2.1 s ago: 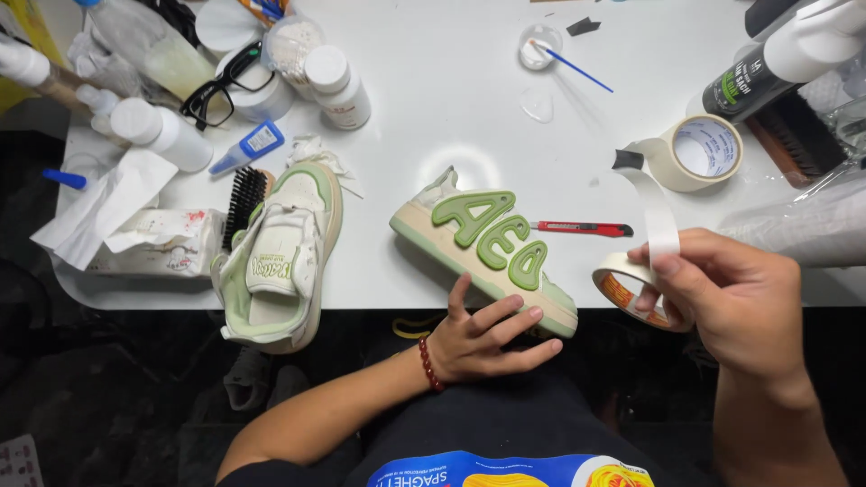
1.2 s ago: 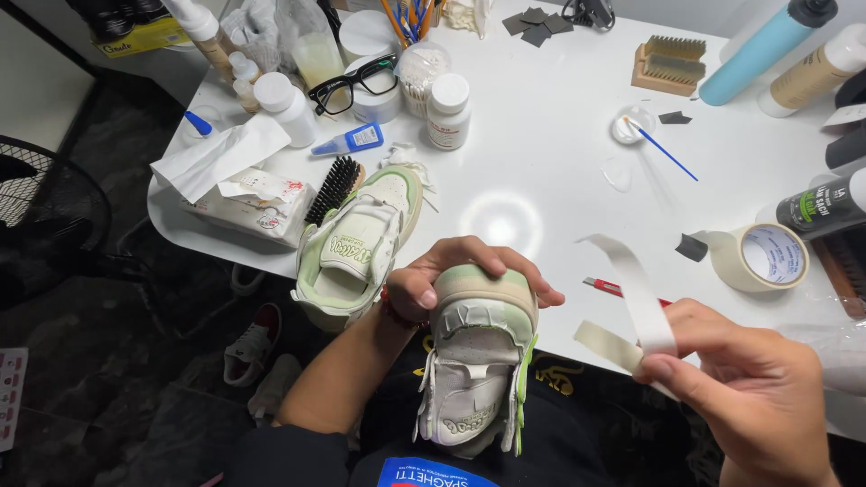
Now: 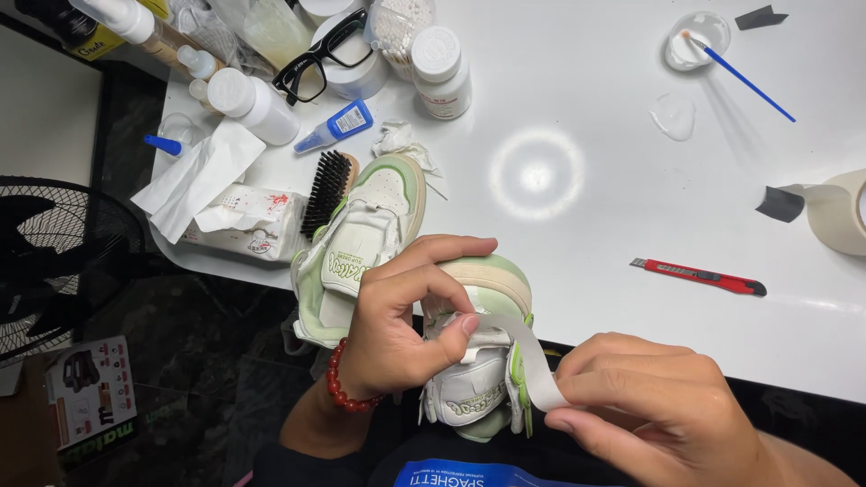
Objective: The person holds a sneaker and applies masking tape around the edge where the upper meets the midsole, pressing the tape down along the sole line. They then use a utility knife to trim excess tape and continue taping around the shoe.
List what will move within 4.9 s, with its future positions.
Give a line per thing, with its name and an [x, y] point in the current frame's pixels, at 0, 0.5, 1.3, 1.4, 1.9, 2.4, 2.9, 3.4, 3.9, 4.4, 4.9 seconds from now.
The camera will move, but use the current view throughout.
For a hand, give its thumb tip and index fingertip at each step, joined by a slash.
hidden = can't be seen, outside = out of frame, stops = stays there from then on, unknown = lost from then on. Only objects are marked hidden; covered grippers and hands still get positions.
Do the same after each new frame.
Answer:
white and green sneaker with large side letters: [476, 352] [480, 344] [484, 343] [485, 344] [489, 348] [503, 358] [577, 367] [580, 337] [591, 336] [580, 336] [586, 340]
narrow masking tape roll with orange core: [579, 430] [598, 431] [585, 354] [597, 349] [605, 367] [590, 412] [652, 451] [642, 422] [630, 460] [631, 451] [633, 439]
left hand: [471, 322]/[464, 313] [461, 323]/[450, 320] [474, 341]/[462, 335] [479, 346]/[467, 337] [488, 356]/[481, 343] [487, 382]/[474, 373] [526, 352]/[510, 343] [530, 283]/[525, 285] [545, 290]/[542, 293] [533, 316]/[524, 314] [537, 325]/[535, 315]
right hand: [553, 425]/[555, 402] [551, 397]/[540, 375] [564, 373]/[555, 363] [580, 372]/[575, 365] [602, 386]/[603, 396] [558, 372]/[527, 312] [616, 380]/[604, 337] [634, 380]/[628, 331] [612, 392]/[605, 380] [622, 394]/[624, 397] [636, 408]/[641, 406]

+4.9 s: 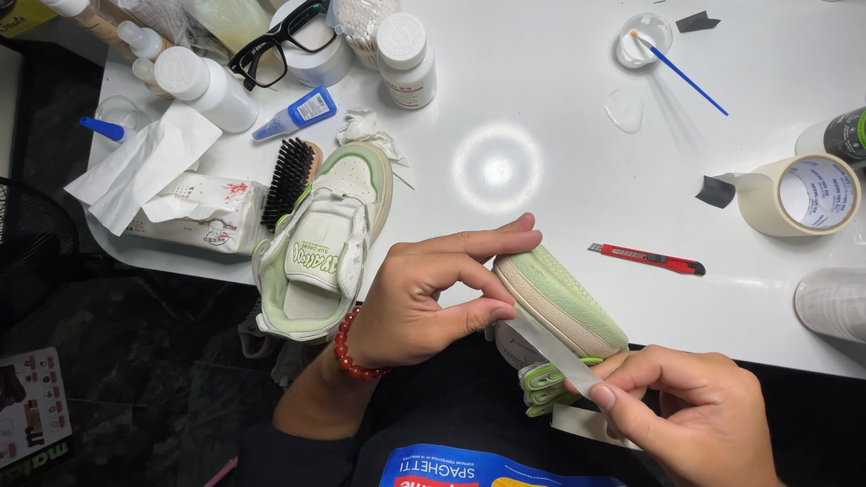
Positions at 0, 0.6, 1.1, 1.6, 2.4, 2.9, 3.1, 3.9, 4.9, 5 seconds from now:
white and green sneaker with large side letters: [555, 327] [552, 316] [550, 312] [557, 299] [562, 306] [566, 299] [568, 300] [570, 307] stops
left hand: [507, 316]/[505, 306] [512, 298]/[500, 296] [510, 294]/[502, 290] [538, 275]/[535, 268] [539, 293]/[526, 286] [535, 292]/[537, 280] [547, 297]/[535, 279] [545, 314]/[537, 288] [493, 342]/[523, 321] [506, 338]/[516, 319]
right hand: [600, 393]/[604, 391] [583, 390]/[582, 395] [581, 383]/[583, 391] [610, 370]/[608, 369] [628, 384]/[627, 385] [625, 393]/[628, 391] [622, 395]/[621, 397] [627, 400]/[626, 405] [626, 408]/[626, 405] [622, 418]/[622, 411]

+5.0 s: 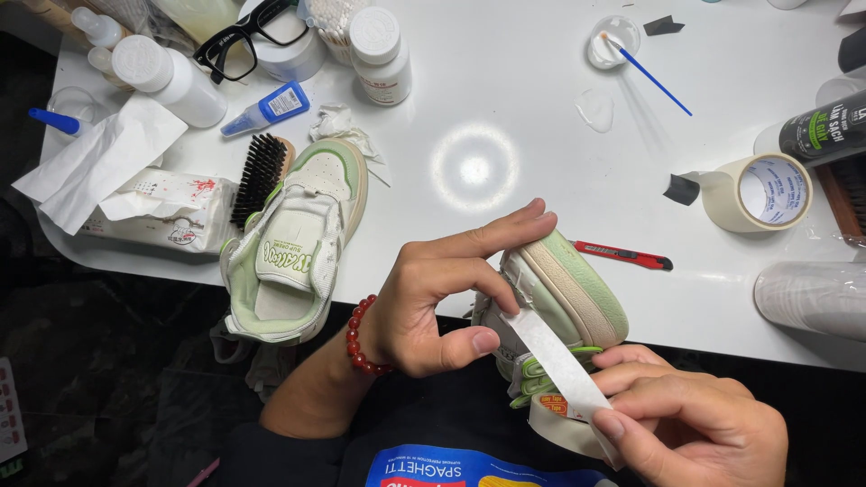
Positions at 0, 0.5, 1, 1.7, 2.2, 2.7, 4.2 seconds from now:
left hand: [493, 339]/[500, 319] [468, 371]/[531, 319] [521, 323]/[504, 319] [524, 308]/[502, 311] [520, 310]/[493, 318] [519, 314]/[502, 320] [505, 283]/[501, 277]
right hand: [604, 413]/[603, 406] [587, 413]/[584, 405] [590, 406]/[589, 402] [587, 390]/[587, 388] [586, 391]/[587, 390] [589, 392]/[590, 394] [600, 369]/[604, 383]

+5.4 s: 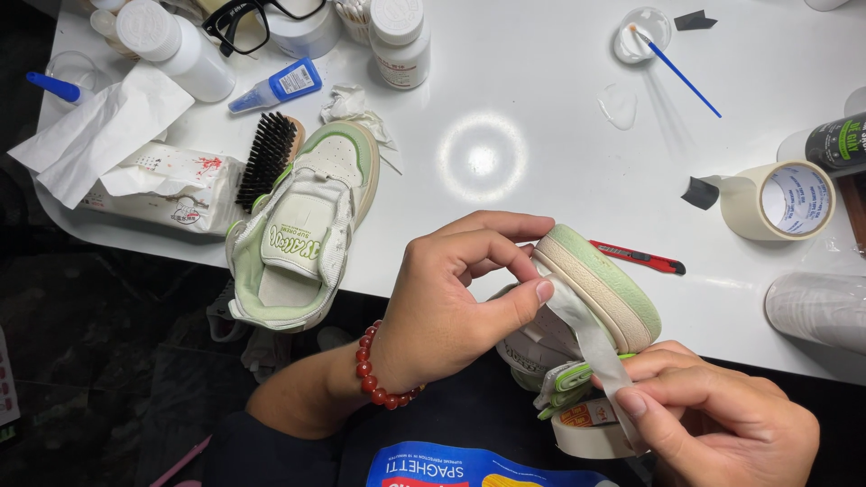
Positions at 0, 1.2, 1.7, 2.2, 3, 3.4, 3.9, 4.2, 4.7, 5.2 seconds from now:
left hand: [545, 289]/[538, 284] [534, 296]/[525, 303] [539, 295]/[529, 299] [540, 296]/[530, 297] [539, 300]/[532, 302] [541, 301]/[534, 302] [543, 291]/[532, 286] [529, 285]/[533, 233] [542, 302]/[569, 225] [545, 299]/[563, 227]
right hand: [629, 385]/[628, 388] [626, 394]/[629, 401] [633, 399]/[629, 406] [625, 404]/[622, 413] [615, 406]/[619, 414] [614, 409]/[619, 410] [614, 396]/[620, 399] [616, 392]/[620, 399] [619, 384]/[620, 392] [632, 384]/[633, 396]

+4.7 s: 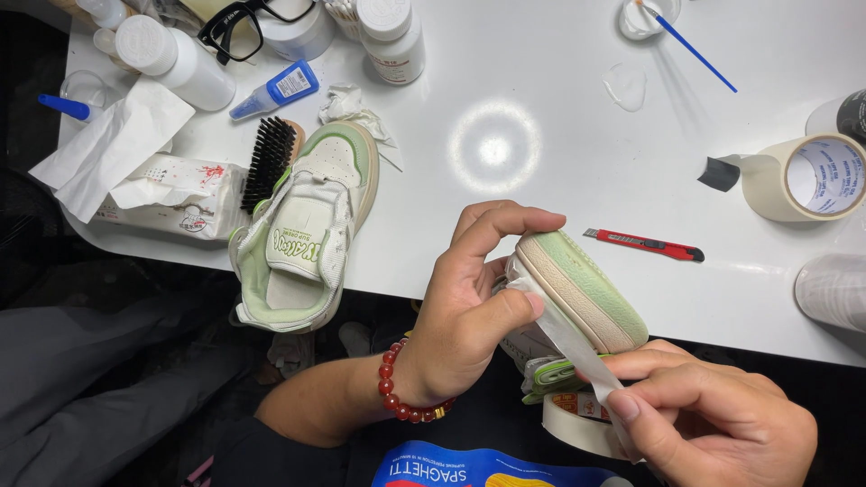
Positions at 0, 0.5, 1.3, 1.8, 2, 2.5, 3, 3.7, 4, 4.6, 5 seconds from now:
white and green sneaker with large side letters: [568, 314] [567, 312] [582, 329] [579, 326] [580, 327] [577, 320] stops
narrow masking tape roll with orange core: [590, 423] [592, 422] [618, 442] [607, 444] [606, 435] [593, 424] [593, 422] [593, 421] [599, 419] [591, 414] [584, 426]
left hand: [529, 307]/[555, 225] [532, 304]/[551, 226] [543, 336]/[576, 289] [532, 333]/[563, 290] [530, 333]/[560, 289] [527, 329]/[553, 274] [535, 343]/[554, 281] [518, 328]/[540, 274] [517, 325]/[539, 271] [523, 331]/[536, 268] [518, 319]/[535, 261]
right hand: [621, 385]/[622, 394] [635, 384]/[637, 397] [654, 409]/[657, 418] [628, 400]/[630, 403] [621, 393]/[629, 387] [598, 374]/[599, 375] [593, 373]/[593, 376] [580, 378]/[583, 375] [583, 378]/[581, 381] [577, 366]/[577, 371] [576, 367]/[576, 377]

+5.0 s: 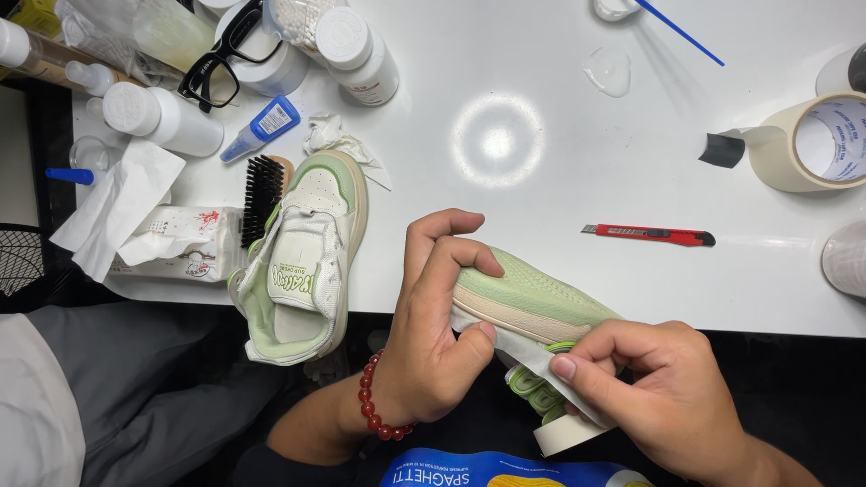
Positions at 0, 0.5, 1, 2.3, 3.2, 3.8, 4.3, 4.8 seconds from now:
white and green sneaker with large side letters: [534, 325] [535, 321] [526, 328] [521, 365] [535, 340] [532, 332] [538, 334] [532, 325]
narrow masking tape roll with orange core: [574, 429] [571, 415] [571, 416] hidden [622, 444] hidden hidden hidden
left hand: [481, 332]/[491, 271] [492, 326]/[497, 266] [494, 326]/[495, 268] [476, 325]/[489, 270] [474, 316]/[492, 267] [467, 310]/[491, 263] [465, 308]/[486, 262] [468, 302]/[477, 249]
right hand: [561, 368]/[565, 376] [551, 366]/[552, 371] [556, 355]/[556, 357] [609, 348]/[610, 313] [631, 433]/[596, 368] [663, 427]/[613, 358] [626, 417]/[576, 355] [616, 409]/[570, 350]

